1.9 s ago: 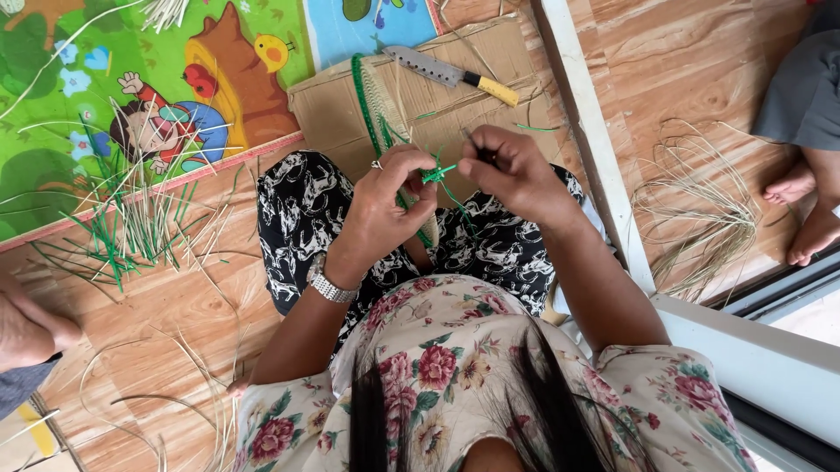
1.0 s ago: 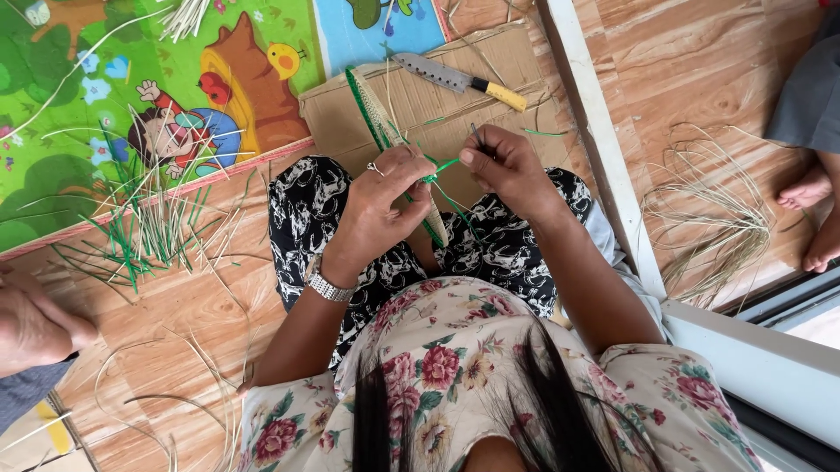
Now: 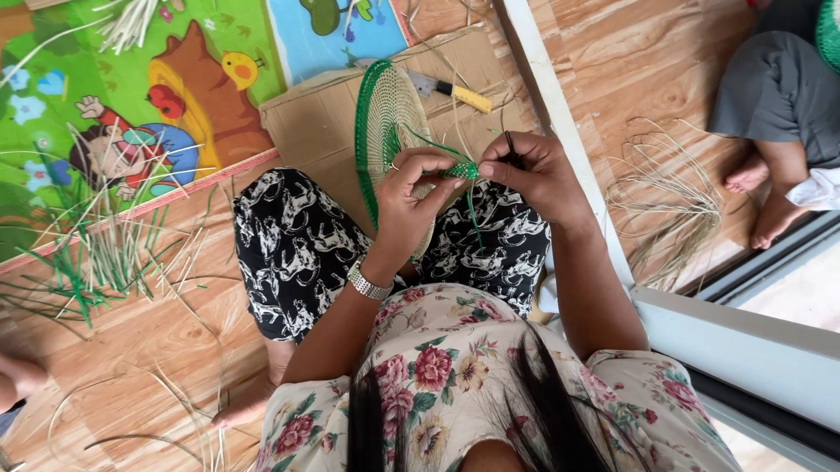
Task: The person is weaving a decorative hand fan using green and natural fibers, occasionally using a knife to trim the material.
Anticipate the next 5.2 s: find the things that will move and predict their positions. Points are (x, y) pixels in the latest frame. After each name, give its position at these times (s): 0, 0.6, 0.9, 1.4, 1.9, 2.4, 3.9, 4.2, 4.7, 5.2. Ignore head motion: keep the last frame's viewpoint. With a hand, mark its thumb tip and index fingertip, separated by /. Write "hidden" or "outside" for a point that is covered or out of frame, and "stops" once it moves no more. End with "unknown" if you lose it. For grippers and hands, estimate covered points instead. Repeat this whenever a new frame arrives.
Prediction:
green and cream woven hand fan: (391, 144) (398, 142) (394, 143) (424, 189) (458, 185) (467, 168) (525, 154) (543, 141) (565, 126) (568, 118)
small black pointed tool: (513, 153) (510, 158) (469, 150) (453, 136) (501, 144) (528, 134) hidden hidden (607, 111) (589, 151)
left hand: (457, 175)/(450, 162) (458, 176)/(455, 179) (436, 173)/(421, 166) (426, 168)/(416, 144) (466, 149)/(463, 148) (456, 141)/(455, 133) (525, 94)/(528, 92) (555, 86)/(563, 77) (588, 82)/(599, 62) (574, 74)/(598, 59)
right hand: (481, 170)/(486, 168) (478, 176)/(482, 177) (443, 171)/(447, 171) (432, 152)/(435, 156) (477, 150)/(475, 160) (503, 146)/(500, 154) (525, 114)/(539, 108) (557, 101)/(569, 103) (577, 101)/(579, 96) (598, 94)/(592, 88)

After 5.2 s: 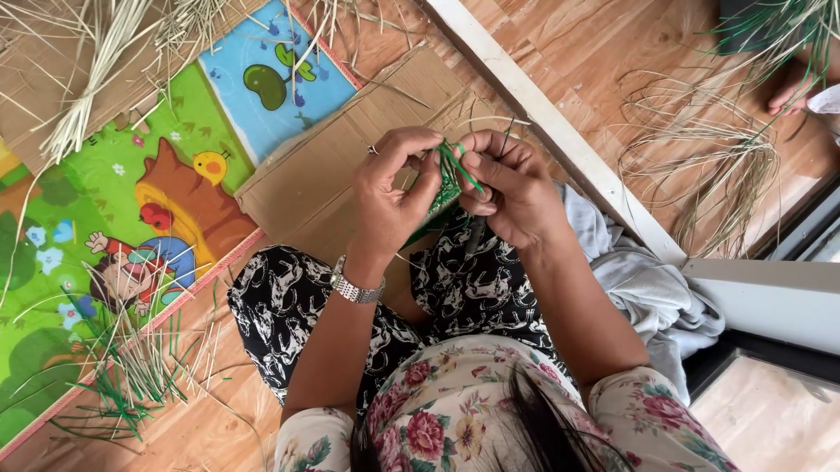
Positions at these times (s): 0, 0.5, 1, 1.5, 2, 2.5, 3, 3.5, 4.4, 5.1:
green and cream woven hand fan: (446, 190) (446, 197) (499, 192) (501, 203) (525, 170) (428, 207) (416, 206) (422, 203) (428, 201) (437, 205)
small black pointed tool: (483, 210) (487, 148) (583, 186) (676, 223) hidden hidden hidden hidden (424, 168) hidden
left hand: (435, 151)/(443, 136) (442, 153)/(444, 143) (495, 160)/(500, 155) (621, 191)/(616, 195) (547, 153)/(548, 151) (401, 149)/(402, 141) (390, 152)/(392, 140) (393, 150)/(392, 137) (391, 151)/(394, 143) (394, 161)/(395, 157)
right hand: (468, 157)/(463, 152) (449, 157)/(456, 159) (509, 162)/(511, 161) (622, 194)/(624, 191) (627, 169)/(636, 150) (464, 176)/(453, 155) (418, 172)/(410, 149) (424, 171)/(413, 147) (430, 170)/(413, 149) (441, 165)/(419, 157)

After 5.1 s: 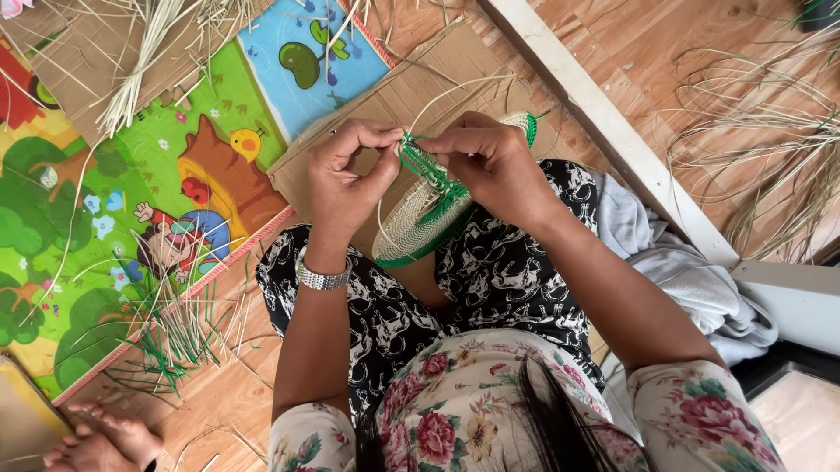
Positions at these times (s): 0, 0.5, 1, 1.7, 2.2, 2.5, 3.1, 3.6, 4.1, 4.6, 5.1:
green and cream woven hand fan: (442, 194) (446, 193) (448, 198) (440, 217) (440, 217) (436, 215) (438, 214) stops
small black pointed tool: hidden hidden (448, 158) (436, 175) (434, 178) (428, 175) (427, 179) (419, 186) stops
left hand: (398, 144)/(398, 140) (396, 151)/(395, 139) (408, 160)/(409, 141) (399, 211)/(412, 209) (384, 194)/(375, 202) (389, 176)/(382, 172) (405, 181)/(410, 160) (397, 178)/(399, 165) stops
right hand: (450, 150)/(425, 140) (428, 154)/(422, 149) (423, 166)/(427, 148) (414, 188)/(412, 172) (407, 189)/(407, 175) (423, 185)/(411, 169) (440, 195)/(419, 174) (429, 193)/(411, 169) (430, 194)/(410, 175) (431, 193)/(416, 187) (439, 190)/(417, 178)

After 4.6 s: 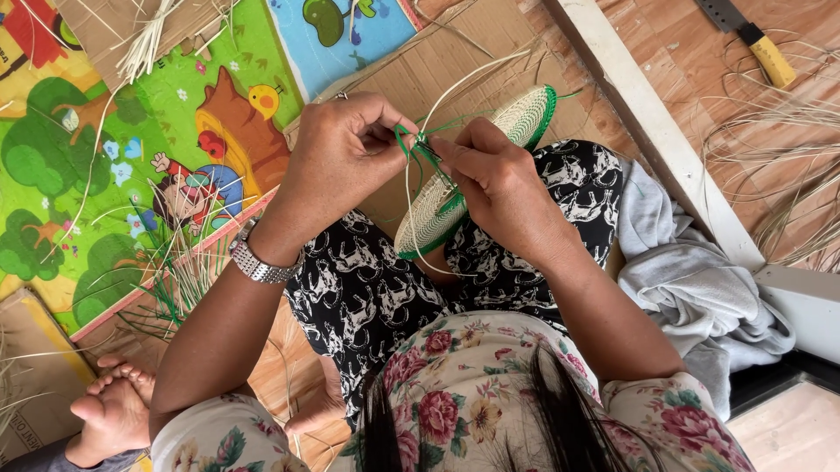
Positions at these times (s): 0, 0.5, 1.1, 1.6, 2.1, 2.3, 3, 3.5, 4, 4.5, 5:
green and cream woven hand fan: (453, 186) (455, 184) (458, 184) (461, 181) (464, 175) (459, 178) (459, 179) (459, 179) (476, 168) stops
left hand: (412, 139)/(411, 132) (414, 139)/(416, 132) (416, 140)/(417, 131) (423, 136)/(425, 129) (399, 134)/(402, 124) (388, 138)/(394, 126) (385, 142)/(384, 134) (375, 146)/(383, 128) (373, 179)/(396, 166) (383, 170)/(387, 163) (381, 153)/(372, 153)
right hand: (444, 161)/(429, 154) (453, 159)/(431, 145) (455, 162)/(434, 151) (466, 157)/(439, 142) (426, 147)/(425, 141) (419, 144)/(420, 140) (410, 153)/(416, 149) (409, 156)/(415, 152) (406, 161)/(419, 162) stops

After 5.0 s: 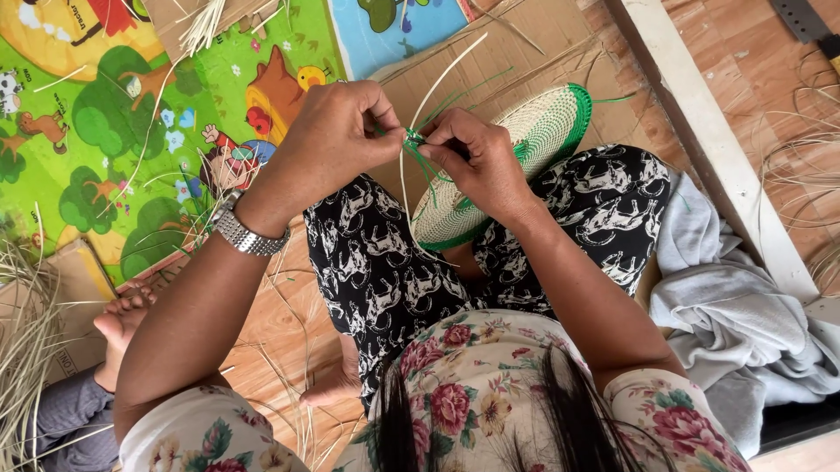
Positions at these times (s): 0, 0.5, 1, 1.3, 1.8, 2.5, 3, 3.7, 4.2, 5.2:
green and cream woven hand fan: (499, 164) (498, 159) (501, 157) (503, 156) (501, 157) (500, 162) (498, 162) (509, 189) (488, 198) (441, 160)
small black pointed tool: hidden (450, 141) (449, 141) (448, 143) (454, 141) (469, 136) (471, 139) hidden hidden hidden
left hand: (397, 141)/(388, 141) (395, 132)/(383, 135) (395, 136)/(383, 137) (390, 131)/(385, 134) (392, 138)/(394, 120) (415, 136)/(414, 145) (420, 141)/(431, 128) (433, 149)/(439, 138) (411, 162)/(404, 151) (442, 200)/(458, 194)
right hand: (423, 154)/(438, 156) (420, 148)/(432, 152) (417, 146)/(431, 150) (418, 142)/(424, 143) (424, 142)/(430, 144) (434, 139)/(443, 132) (445, 149)/(449, 150) (455, 167)/(456, 153) (431, 165)/(431, 165) (482, 214)/(489, 214)

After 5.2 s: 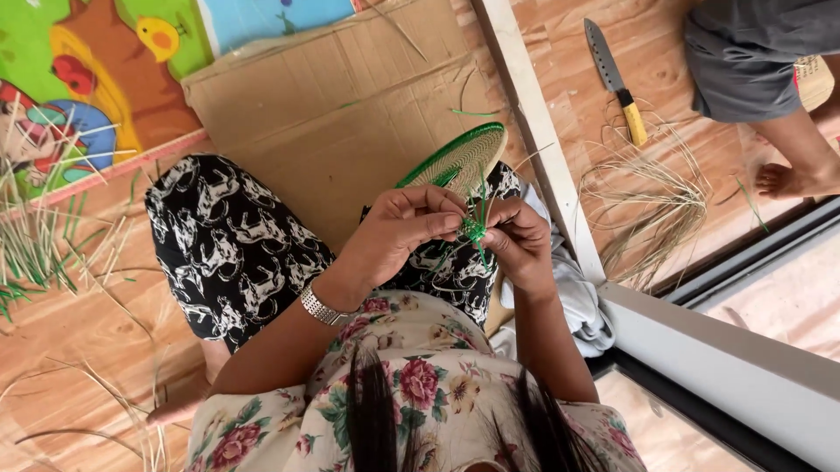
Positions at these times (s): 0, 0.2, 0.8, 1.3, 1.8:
green and cream woven hand fan: (446, 177) (436, 173) (452, 213) (436, 209) (458, 203)
left hand: (452, 216)/(462, 212) (453, 212)/(458, 214) (391, 185)/(409, 185) (407, 153)/(418, 151) (401, 144)/(410, 144)
right hand: (482, 232)/(487, 232) (475, 233)/(484, 233) (429, 203)/(430, 203) (446, 178)/(440, 181) (459, 176)/(460, 175)

